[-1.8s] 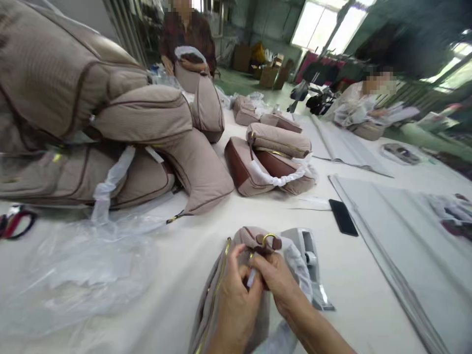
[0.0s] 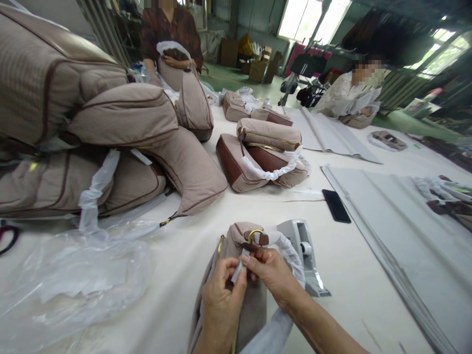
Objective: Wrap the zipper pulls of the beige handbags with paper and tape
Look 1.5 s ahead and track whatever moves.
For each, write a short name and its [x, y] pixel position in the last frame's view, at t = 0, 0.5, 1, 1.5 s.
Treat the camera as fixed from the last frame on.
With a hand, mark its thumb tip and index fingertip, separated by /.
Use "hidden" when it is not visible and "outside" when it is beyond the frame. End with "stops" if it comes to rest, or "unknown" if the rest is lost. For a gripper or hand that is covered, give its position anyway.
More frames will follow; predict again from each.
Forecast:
beige handbag with wrapped strap: [236, 287] [239, 291] [235, 316] [230, 294]
small white wrapping paper: [240, 266] [242, 247] [240, 239] [215, 230]
left hand: [246, 267]/[242, 265] [242, 242]/[246, 256] [235, 257]/[238, 249] outside
right hand: [241, 255]/[246, 270] [256, 270]/[248, 277] outside/[278, 335] [263, 300]/[264, 266]

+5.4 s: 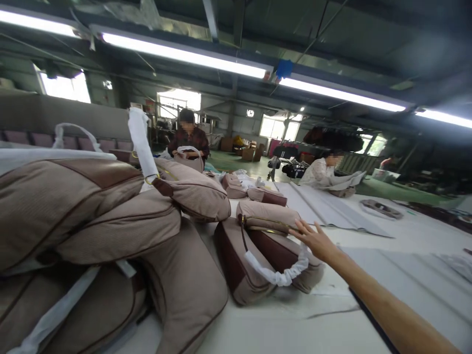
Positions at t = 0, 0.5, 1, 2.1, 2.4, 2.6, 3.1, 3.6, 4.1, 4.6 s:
beige handbag with wrapped strap: [268, 218] [295, 231] hidden outside outside outside hidden hidden hidden hidden
right hand: [304, 238]/[287, 233] [324, 167]/[314, 180] unknown

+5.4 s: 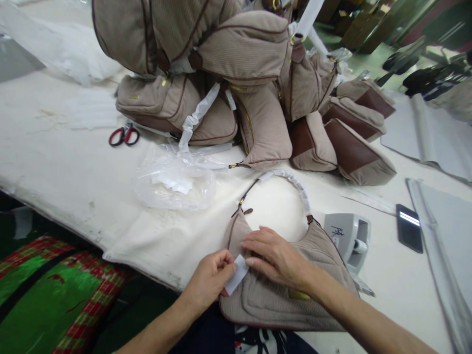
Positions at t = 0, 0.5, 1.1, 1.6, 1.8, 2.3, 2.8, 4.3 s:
beige handbag with wrapped strap: [289, 280] [293, 280] [297, 278] stops
small white wrapping paper: [236, 274] [232, 265] [230, 264] [231, 265] [231, 264] [229, 263] [230, 265] [229, 277]
left hand: [239, 262]/[235, 272] [237, 260]/[234, 267] [237, 262]/[235, 265] [233, 263]/[234, 267] [233, 263]/[233, 264] [232, 262]/[230, 263] [231, 263]/[233, 267] [230, 257]/[235, 271]
right hand: [249, 261]/[241, 251] [240, 256]/[239, 260] [240, 264]/[244, 267] [241, 267]/[242, 267] [240, 264]/[241, 268] [240, 261]/[240, 268] [240, 264]/[239, 269] [250, 280]/[238, 275]

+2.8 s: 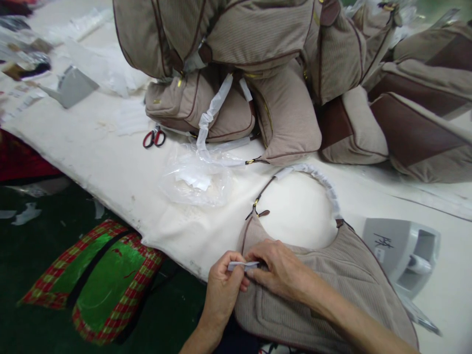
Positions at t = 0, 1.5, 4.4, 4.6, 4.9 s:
beige handbag with wrapped strap: [321, 295] [318, 298] hidden [316, 289] [313, 288]
small white wrapping paper: [243, 265] [241, 278] hidden [257, 284] [253, 282]
piece of clear tape: hidden hidden [423, 330] [428, 347] [404, 324]
right hand: [253, 266]/[251, 272] [262, 286]/[251, 278] [435, 338]/[431, 345] [424, 345]/outside [404, 336]/[395, 336]

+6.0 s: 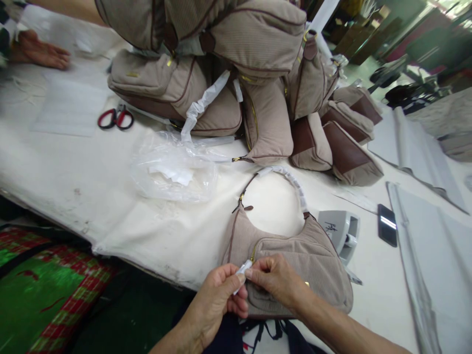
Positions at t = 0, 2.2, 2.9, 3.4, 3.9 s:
small white wrapping paper: [243, 272] [241, 270] [236, 260] stops
left hand: [247, 272]/[242, 282] [245, 270]/[234, 249] [236, 260]/[232, 254] [235, 260]/[234, 256] [237, 256]/[237, 254]
right hand: [248, 271]/[255, 284] [237, 264]/[241, 284] [244, 261]/[244, 278] [239, 256]/[238, 273] [239, 256]/[229, 269]

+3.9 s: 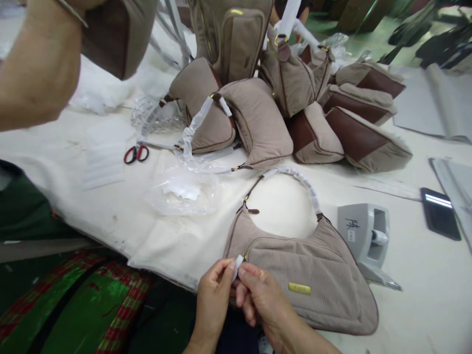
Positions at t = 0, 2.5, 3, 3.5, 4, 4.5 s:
beige handbag with wrapped strap: [299, 273] [311, 184] [242, 234] [259, 240] [234, 226] [253, 219]
left hand: [236, 263]/[240, 261] [296, 196]/[301, 188] [232, 194]/[239, 181] [255, 211]/[255, 209] [181, 198]/[176, 194] [226, 242]/[232, 252]

